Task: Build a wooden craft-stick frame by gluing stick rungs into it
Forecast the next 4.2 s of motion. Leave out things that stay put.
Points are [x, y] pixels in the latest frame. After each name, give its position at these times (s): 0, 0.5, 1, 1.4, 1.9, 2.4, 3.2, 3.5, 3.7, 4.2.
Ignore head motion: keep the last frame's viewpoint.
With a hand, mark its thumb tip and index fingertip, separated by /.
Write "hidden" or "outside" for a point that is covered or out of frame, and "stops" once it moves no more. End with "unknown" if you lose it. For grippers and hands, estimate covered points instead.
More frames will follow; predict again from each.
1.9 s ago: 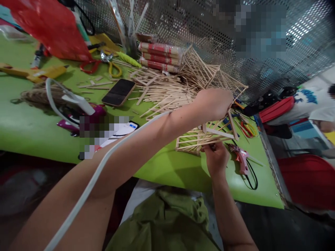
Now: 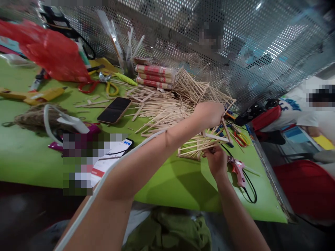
left hand: [216, 121]/[218, 122] [217, 120]/[216, 123] [219, 115]/[213, 122] [217, 117]/[216, 123] [216, 119]/[218, 124] stops

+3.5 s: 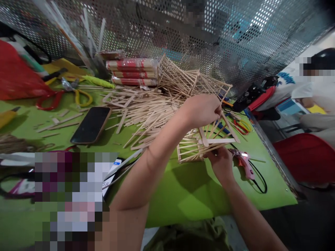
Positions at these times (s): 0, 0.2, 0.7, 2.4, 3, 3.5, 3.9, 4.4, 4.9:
blue hand cutter: [223, 127] [223, 127] [223, 127] [223, 127] [265, 127] [298, 148] outside [275, 171] [266, 168]
thin wooden stick: hidden hidden hidden [257, 161] [233, 146] [256, 162] [252, 153] [252, 157] [249, 157]

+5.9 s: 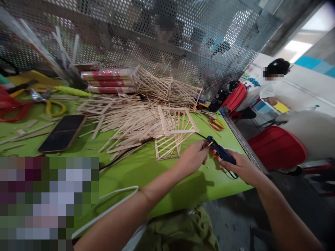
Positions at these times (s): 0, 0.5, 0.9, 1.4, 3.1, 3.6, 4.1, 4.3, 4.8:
blue hand cutter: [222, 152] [221, 152] [222, 152] [222, 152] outside [51, 248] [175, 192] [208, 178] [224, 163]
thin wooden stick: [209, 145] [209, 145] [209, 144] [210, 144] outside outside [143, 207] [177, 171] [208, 154]
left hand: [210, 146]/[209, 154] [209, 146]/[210, 153] [210, 145]/[212, 153] [210, 144]/[212, 153] outside outside [137, 216]/[156, 204] [178, 176]/[184, 172] [207, 156]/[208, 160]
right hand: [218, 161]/[215, 155] [218, 159]/[216, 157] [220, 158]/[218, 160] [221, 158]/[218, 161] [100, 225]/[75, 232] [100, 223]/[62, 225] [187, 189]/[182, 171] [206, 184]/[202, 171] [215, 173]/[212, 167]

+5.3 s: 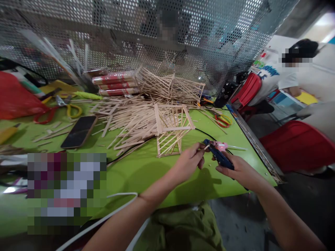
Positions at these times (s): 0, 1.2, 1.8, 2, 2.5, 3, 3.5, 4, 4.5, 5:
blue hand cutter: [219, 155] [218, 153] [218, 153] [218, 153] [217, 149] [202, 119] [203, 125] stops
thin wooden stick: [206, 148] [203, 147] [203, 148] [203, 148] [202, 148] [199, 147] [197, 142] [201, 142] [187, 136] [182, 139]
left hand: [205, 149]/[206, 154] [202, 149]/[205, 152] [201, 149]/[205, 153] [201, 149]/[204, 153] [201, 148]/[206, 152] [199, 152]/[206, 149] [197, 146]/[198, 150] [191, 156]/[192, 164] [157, 157]/[160, 153] [159, 161]/[162, 155]
right hand: [214, 166]/[214, 161] [214, 164]/[212, 158] [213, 164]/[212, 156] [213, 163]/[210, 154] [213, 157]/[214, 154] [200, 124]/[205, 117] [203, 126]/[198, 126] [196, 146]/[195, 145] [182, 141]/[184, 140] [181, 141]/[182, 141]

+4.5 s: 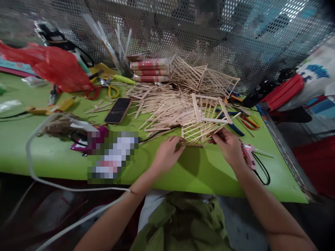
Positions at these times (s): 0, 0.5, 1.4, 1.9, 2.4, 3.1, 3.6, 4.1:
wooden craft-stick frame: [205, 121] [205, 121] [205, 121] [211, 124] [202, 127] [206, 126] stops
thin wooden stick: [216, 130] [209, 132] [209, 133] [212, 131] hidden hidden hidden hidden
left hand: [182, 145]/[185, 142] [183, 149]/[186, 145] [183, 151]/[187, 144] [202, 110]/[205, 106] [217, 102]/[229, 101] [218, 105]/[224, 105] [218, 103]/[224, 103] [216, 101]/[224, 100]
right hand: [212, 134]/[212, 134] [208, 135]/[208, 135] [207, 131]/[208, 134] [206, 134]/[208, 132] [207, 134]/[211, 126] [207, 133]/[210, 129] [207, 133]/[210, 129] [204, 135]/[206, 135]

